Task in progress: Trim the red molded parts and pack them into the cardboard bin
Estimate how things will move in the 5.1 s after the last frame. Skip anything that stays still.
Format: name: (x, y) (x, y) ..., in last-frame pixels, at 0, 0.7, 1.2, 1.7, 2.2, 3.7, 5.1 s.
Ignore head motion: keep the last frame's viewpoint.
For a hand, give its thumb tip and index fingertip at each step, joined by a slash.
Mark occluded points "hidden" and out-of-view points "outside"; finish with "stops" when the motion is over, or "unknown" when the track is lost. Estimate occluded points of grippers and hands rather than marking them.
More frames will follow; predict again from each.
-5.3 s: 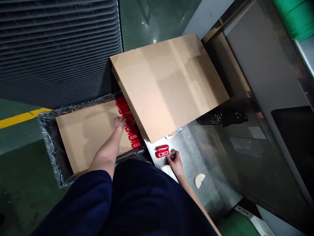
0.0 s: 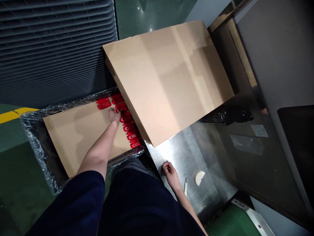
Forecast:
left hand: (120, 109)/(116, 109) (120, 116)/(118, 116) (122, 117)/(118, 116) (122, 120)/(119, 120) (126, 127)/(122, 125) (130, 138)/(126, 134) (131, 143)/(129, 144)

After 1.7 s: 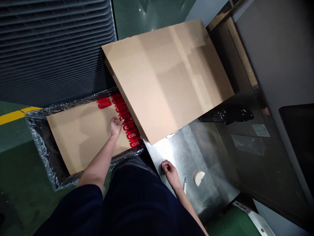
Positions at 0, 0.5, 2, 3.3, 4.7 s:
left hand: (121, 120)/(119, 119) (126, 126)/(122, 124) (130, 137)/(126, 133) (130, 142)/(129, 143) (130, 143)/(129, 143)

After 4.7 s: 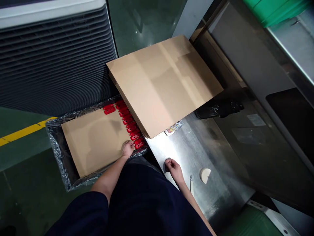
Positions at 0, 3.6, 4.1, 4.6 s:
left hand: (134, 144)/(133, 144) outside outside outside

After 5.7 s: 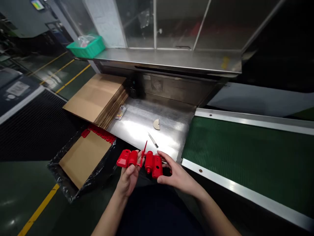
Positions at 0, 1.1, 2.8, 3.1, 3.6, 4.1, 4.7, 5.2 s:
red molded part pair: (128, 159) (99, 122) outside (143, 198) (118, 144) (104, 126) (99, 130) (87, 131)
red molded part pair: (154, 165) (135, 133) (137, 128) stops
red plastic sprue: (143, 155) (106, 125) hidden hidden hidden hidden hidden hidden
slim metal trimming knife: (153, 140) (153, 140) (153, 140) (153, 140) (153, 140) (151, 139) (124, 128) (95, 124)
left hand: (133, 163)/(136, 152) (96, 124)/(107, 122) (161, 202)/outside (139, 173)/(138, 227) (116, 154)/(120, 135) (102, 131)/(108, 119) (98, 143)/(103, 119) (84, 144)/(92, 120)
right hand: (157, 179)/(159, 151) (132, 137)/(141, 128) outside (145, 199)/(142, 185) (121, 140)/(117, 143) (151, 139)/(153, 137) (122, 120)/(124, 128) (91, 121)/(97, 130)

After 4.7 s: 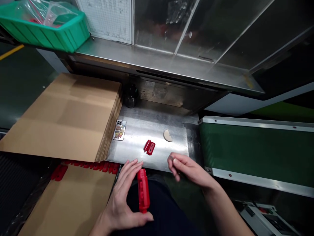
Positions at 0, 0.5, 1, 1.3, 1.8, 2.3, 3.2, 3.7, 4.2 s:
red molded part pair: (143, 190) (134, 211) (120, 225) (122, 230) outside outside outside (134, 225) (173, 203)
slim metal trimming knife: (176, 170) (141, 190) (126, 202) (126, 207) (128, 224) hidden hidden (159, 182) (194, 187)
left hand: (153, 216)/(140, 167) outside/(133, 182) outside/(119, 192) outside/(118, 198) outside/(124, 208) outside/(126, 213) outside/(124, 208) outside/(136, 195) (180, 216)/(173, 179)
right hand: (172, 159)/(170, 168) (142, 190)/(152, 199) (129, 203)/(143, 207) (129, 209)/(141, 211) (131, 227)/(145, 229) (133, 231)/(142, 235) (130, 223)/(136, 228) (153, 176)/(154, 181) (181, 195)/(180, 190)

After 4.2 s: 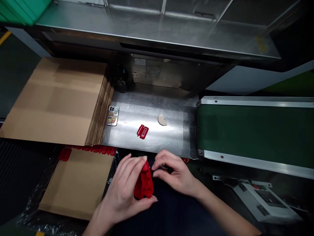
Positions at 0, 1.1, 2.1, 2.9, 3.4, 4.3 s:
red molded part pair: (145, 180) (181, 173) (150, 164) (144, 167) (142, 157) (147, 155)
slim metal trimming knife: (162, 167) hidden (167, 134) (187, 136) stops
cream half-round sponge: (162, 120) (162, 120) (162, 120) (160, 138) (163, 151) (163, 148)
left hand: (153, 191)/(147, 160) (188, 185)/(180, 154) (137, 174)/(146, 153) (126, 172)/(140, 150) (124, 164)/(139, 147) (143, 162)/(137, 146)
right hand: (153, 174)/(152, 169) (181, 163)/(182, 162) (169, 137)/(166, 135) (160, 137)/(157, 139) (162, 156)/(161, 152) (163, 152)/(164, 151)

